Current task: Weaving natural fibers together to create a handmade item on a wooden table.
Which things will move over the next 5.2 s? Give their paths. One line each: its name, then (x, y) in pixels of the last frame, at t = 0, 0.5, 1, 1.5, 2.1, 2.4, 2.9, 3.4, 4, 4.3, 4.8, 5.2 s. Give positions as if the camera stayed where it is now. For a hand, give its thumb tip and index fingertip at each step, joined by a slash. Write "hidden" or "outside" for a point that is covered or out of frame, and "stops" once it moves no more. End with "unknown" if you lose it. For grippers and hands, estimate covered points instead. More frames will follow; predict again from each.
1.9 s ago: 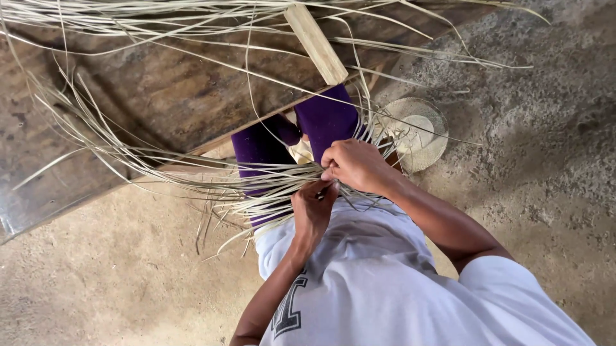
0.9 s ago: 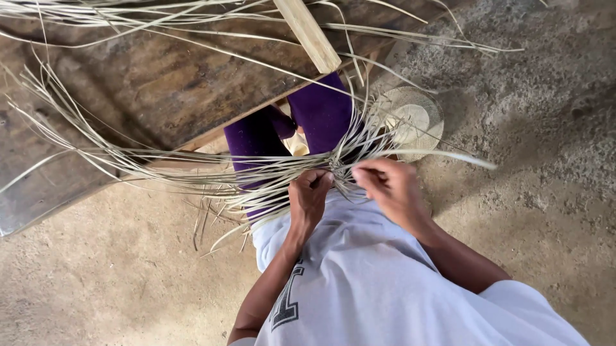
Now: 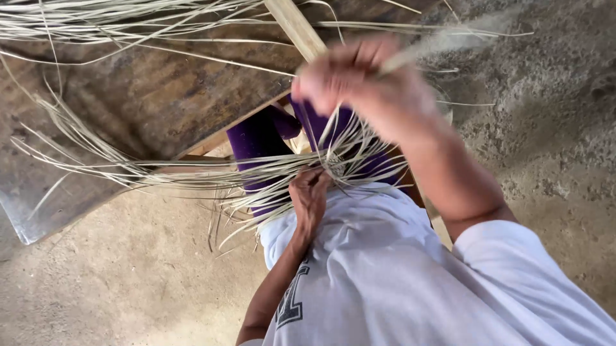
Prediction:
partly woven bunch of pale fibers: (332, 164) (326, 162) (334, 164) (342, 164) (347, 171) (343, 170) (328, 167) (336, 170) (329, 169) (339, 169) (346, 167) (332, 171)
left hand: (327, 177)/(326, 189) (326, 168)/(329, 185) (329, 170)/(327, 188) (334, 168)/(336, 180) (339, 181)/(338, 188) (335, 173)/(339, 179) (332, 177)/(335, 176) (328, 176)/(332, 181) (329, 202)/(320, 190) (176, 266)/(180, 264) (350, 201)/(345, 139) (311, 170)/(321, 153)
right hand: (313, 85)/(312, 102) (329, 182)/(328, 175) (496, 226)/(492, 229) (357, 153)/(357, 159) (318, 237)/(316, 237) (315, 239)/(322, 241) (331, 166)/(328, 164) (354, 194)/(351, 191) (336, 203)/(347, 173) (345, 193)/(358, 182) (340, 193)/(350, 189) (482, 183)/(478, 175)

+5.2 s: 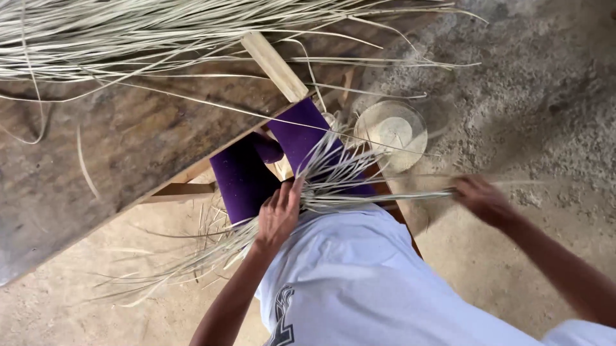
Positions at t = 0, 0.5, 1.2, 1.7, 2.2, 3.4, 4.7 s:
partly woven bunch of pale fibers: (313, 192) (310, 201) (275, 196) (270, 188) (274, 226) (307, 183) (308, 187)
left hand: (292, 194)/(300, 177) (296, 204)/(299, 181) (252, 225)/(243, 179) (292, 229)/(236, 148) (258, 203)/(251, 196) (274, 205)/(282, 193) (308, 207)/(301, 200)
right hand: (455, 198)/(451, 190) (357, 259)/(327, 209) (364, 199)/(328, 162) (346, 179)/(316, 153) (417, 248)/(372, 235) (338, 202)/(341, 201) (321, 199)/(319, 201)

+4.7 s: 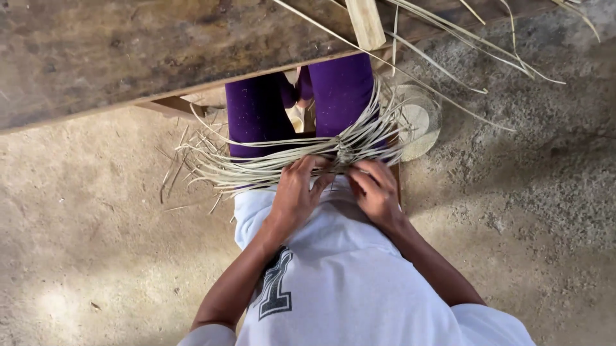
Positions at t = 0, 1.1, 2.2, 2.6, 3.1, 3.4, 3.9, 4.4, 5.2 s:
partly woven bunch of pale fibers: (342, 154) (346, 142) (352, 142) (349, 142) (345, 144) stops
left hand: (335, 176)/(328, 165) (305, 167)/(308, 150) (342, 147)/(341, 149) (341, 147)/(339, 150) (336, 150)/(336, 152) (330, 150)/(330, 151) (323, 163)/(333, 158) (327, 156)/(337, 153) (327, 155)/(331, 157)
right hand: (351, 172)/(348, 172) (361, 168)/(356, 165) (358, 156)/(359, 153) (353, 156)/(356, 156) (344, 162)/(347, 161) stops

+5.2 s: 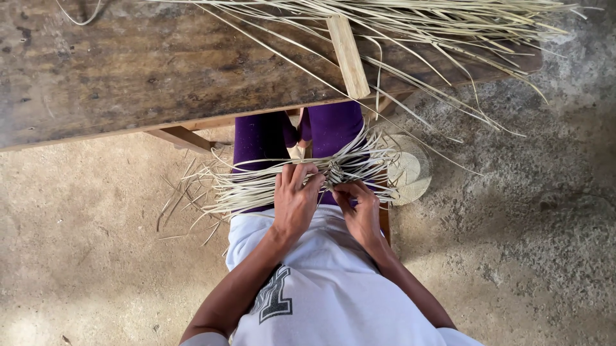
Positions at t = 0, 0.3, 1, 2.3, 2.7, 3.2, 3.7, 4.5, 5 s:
left hand: (318, 181)/(321, 183) (324, 183)/(324, 180) (333, 181)/(334, 182) (329, 179)/(332, 177) (331, 182)/(333, 177) (321, 203)/(320, 201) (328, 194)/(332, 189) (337, 170)/(336, 173) (333, 171)/(333, 174)
right hand: (332, 192)/(333, 190) (333, 191)/(334, 190) (339, 189)/(339, 190) (331, 174)/(329, 171) (335, 177)/(333, 176) (329, 185)/(331, 190) (336, 187)/(334, 186) (345, 182)/(339, 178) (340, 183)/(336, 179)

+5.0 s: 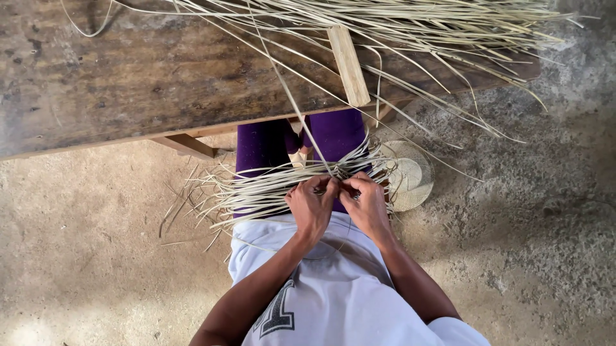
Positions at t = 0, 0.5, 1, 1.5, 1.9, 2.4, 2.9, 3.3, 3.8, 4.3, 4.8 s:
partly woven bunch of pale fibers: (339, 173) (332, 175) (331, 174) (341, 175) (331, 180) (327, 178) (325, 180) (324, 183) (321, 187) (323, 187) (342, 183)
left hand: (335, 179)/(335, 182) (327, 179)/(330, 186) (327, 182)/(322, 183) (324, 185)/(322, 190) (334, 190)/(328, 193) (338, 184)/(334, 189) (335, 187)/(334, 184) (336, 191)/(330, 189) (334, 196)/(331, 192) (292, 224)/(287, 208) (339, 188)/(336, 188)
right hand: (342, 191)/(338, 187) (364, 196)/(364, 194) (387, 209)/(382, 203) (491, 250)/(496, 265) (464, 199)/(467, 192) (334, 175)/(330, 176) (332, 176)/(318, 181) (318, 188)/(316, 187) (316, 213)/(312, 215) (327, 193)/(331, 192) (338, 200)/(337, 200)

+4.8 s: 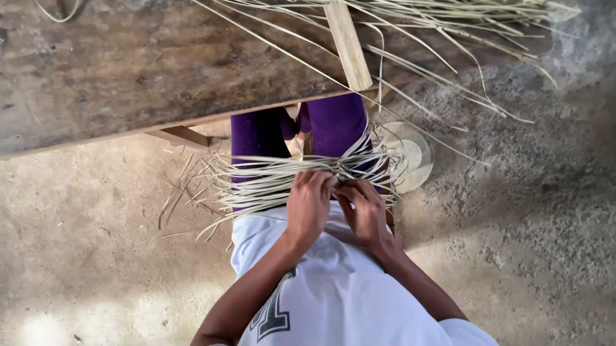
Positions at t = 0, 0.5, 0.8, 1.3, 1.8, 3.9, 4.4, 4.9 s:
left hand: (336, 178)/(333, 179) (327, 180)/(326, 181) (328, 186)/(330, 187) (324, 188)/(330, 186) (327, 188)/(330, 186) (329, 184)/(330, 186) (334, 184)/(331, 184) (337, 189)/(333, 188)
right hand: (336, 191)/(335, 191) (336, 190)/(337, 193) (325, 184)/(325, 182) (327, 199)/(328, 205) (348, 198)/(345, 193) unknown

